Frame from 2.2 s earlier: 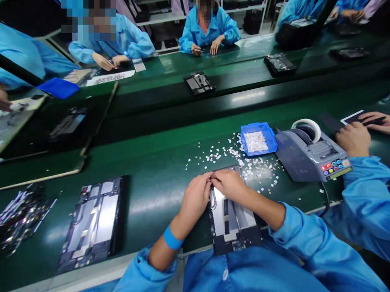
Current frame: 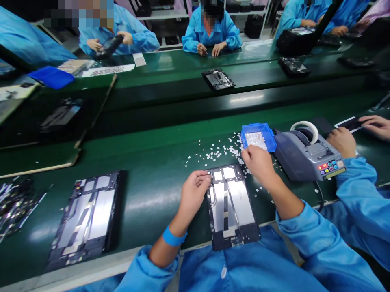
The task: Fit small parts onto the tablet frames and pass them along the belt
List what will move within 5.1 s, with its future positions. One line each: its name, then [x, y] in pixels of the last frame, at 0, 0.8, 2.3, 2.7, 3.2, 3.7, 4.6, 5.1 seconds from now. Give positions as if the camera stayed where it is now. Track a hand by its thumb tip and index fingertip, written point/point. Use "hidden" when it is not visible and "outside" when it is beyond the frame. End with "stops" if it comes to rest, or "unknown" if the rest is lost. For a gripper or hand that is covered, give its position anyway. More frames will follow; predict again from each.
short strip of black tape: hidden hidden hidden hidden hidden [325, 174] [217, 170] [212, 170]
left hand: [207, 179]/[206, 175] [200, 182]/[206, 178] [209, 173]/[207, 172] [209, 174]/[207, 171] [213, 172]/[207, 170] unknown
right hand: [245, 154]/[243, 157] [213, 171]/[216, 177] [220, 180]/[213, 177] [220, 180]/[213, 177] [283, 199]/[275, 193] [329, 174]/[329, 179] [229, 174]/[222, 173] [221, 174]/[214, 172]

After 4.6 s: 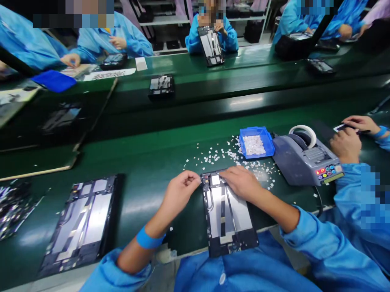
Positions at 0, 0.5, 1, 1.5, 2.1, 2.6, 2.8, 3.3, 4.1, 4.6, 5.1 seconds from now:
black tablet frame with silver panels: [227, 213] [227, 213] [227, 213] [227, 213] [227, 213] [227, 213] [227, 213] [227, 213] [227, 213] [228, 213] [23, 235]
left hand: [199, 179]/[198, 181] [205, 178]/[205, 182] [207, 174]/[209, 179] [207, 173]/[209, 178] [207, 174]/[208, 179] [208, 173]/[209, 178] [208, 173]/[209, 177] [206, 175]/[205, 171] [208, 176]/[207, 171] [213, 218]/[208, 198] outside
right hand: [226, 178]/[219, 176] [219, 178]/[212, 176] [220, 176]/[213, 175] [220, 176]/[214, 176] [220, 175]/[214, 176] [220, 175]/[214, 176] [220, 176]/[214, 176] [220, 176]/[213, 175] [220, 176]/[212, 175] [246, 217]/[240, 199] [265, 157]/[263, 149]

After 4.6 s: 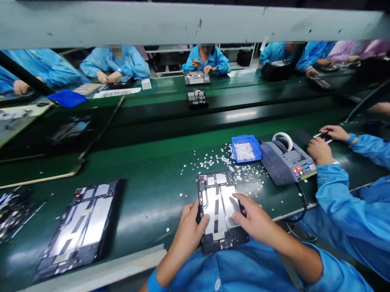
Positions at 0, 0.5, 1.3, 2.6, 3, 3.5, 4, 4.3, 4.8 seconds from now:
black tablet frame with silver panels: [221, 211] [45, 225] [88, 199] stops
small blue bin of white scraps: [246, 149] [248, 151] [246, 154] [274, 197] [278, 202] [283, 208] [305, 235] [312, 243] [315, 246]
bunch of white backing paper scraps: [227, 165] [227, 165] [227, 165] [227, 165] [234, 169] [242, 173] [236, 179] [241, 183] [244, 185]
left hand: [207, 217]/[204, 200] [7, 239]/outside [99, 229]/[92, 205] [208, 152]/[204, 144] [229, 150]/[231, 143] [238, 170]/[242, 158] [253, 166]/[254, 156] [257, 178]/[262, 166] [262, 198]/[271, 185]
right hand: [238, 214]/[233, 198] [255, 161]/[253, 154] [262, 168]/[258, 169] [291, 220]/[286, 215] [298, 228]/[290, 222] [307, 236]/[296, 230] [331, 270]/[319, 261] [338, 282]/[327, 271] [340, 286]/[329, 273]

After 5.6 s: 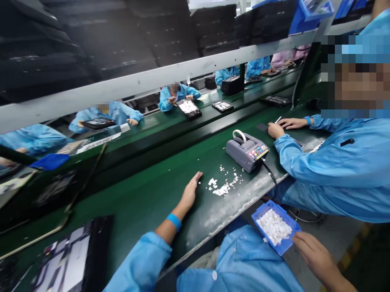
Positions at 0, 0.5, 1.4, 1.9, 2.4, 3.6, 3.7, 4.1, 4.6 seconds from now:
small blue bin of white scraps: [276, 227] [264, 218] [260, 213] [262, 212] [262, 208] [260, 211] [261, 211] stops
bunch of white backing paper scraps: [222, 187] [236, 191] [255, 205] [245, 200] [245, 198] [245, 198] [246, 199] [254, 199] hidden
left hand: [195, 180]/[200, 172] [237, 183]/[242, 176] [256, 199]/[264, 192] [213, 156]/[218, 155] [240, 169]/[247, 171] [246, 180]/[245, 174] [246, 183]/[245, 178] [255, 206]/[255, 202] [264, 192]/[263, 193]
right hand: [300, 245]/[290, 240] [279, 228]/[274, 228] [270, 221]/[265, 222] [275, 221]/[268, 220] [274, 216]/[268, 215] [271, 218]/[266, 218] [271, 218]/[267, 218] [275, 217]/[269, 217] [275, 217]/[269, 216]

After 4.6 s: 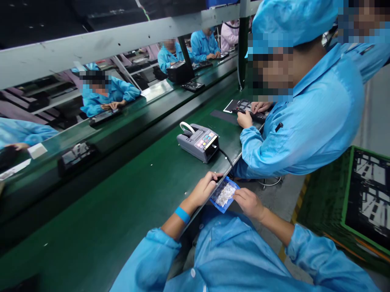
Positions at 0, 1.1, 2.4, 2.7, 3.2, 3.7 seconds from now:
left hand: [217, 181]/[218, 182] [202, 185]/[212, 187] [200, 197]/[208, 196] [198, 195]/[206, 192] [204, 180]/[210, 178] [213, 187]/[223, 188]

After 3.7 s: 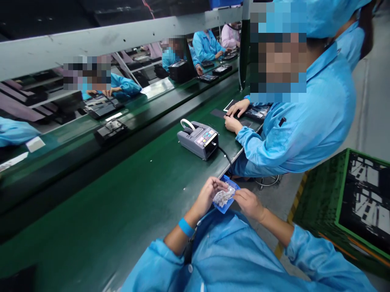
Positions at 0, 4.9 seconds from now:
small blue bin of white scraps: [225, 195] [161, 164]
left hand: [211, 183]/[221, 184] outside
right hand: [236, 199]/[231, 199] outside

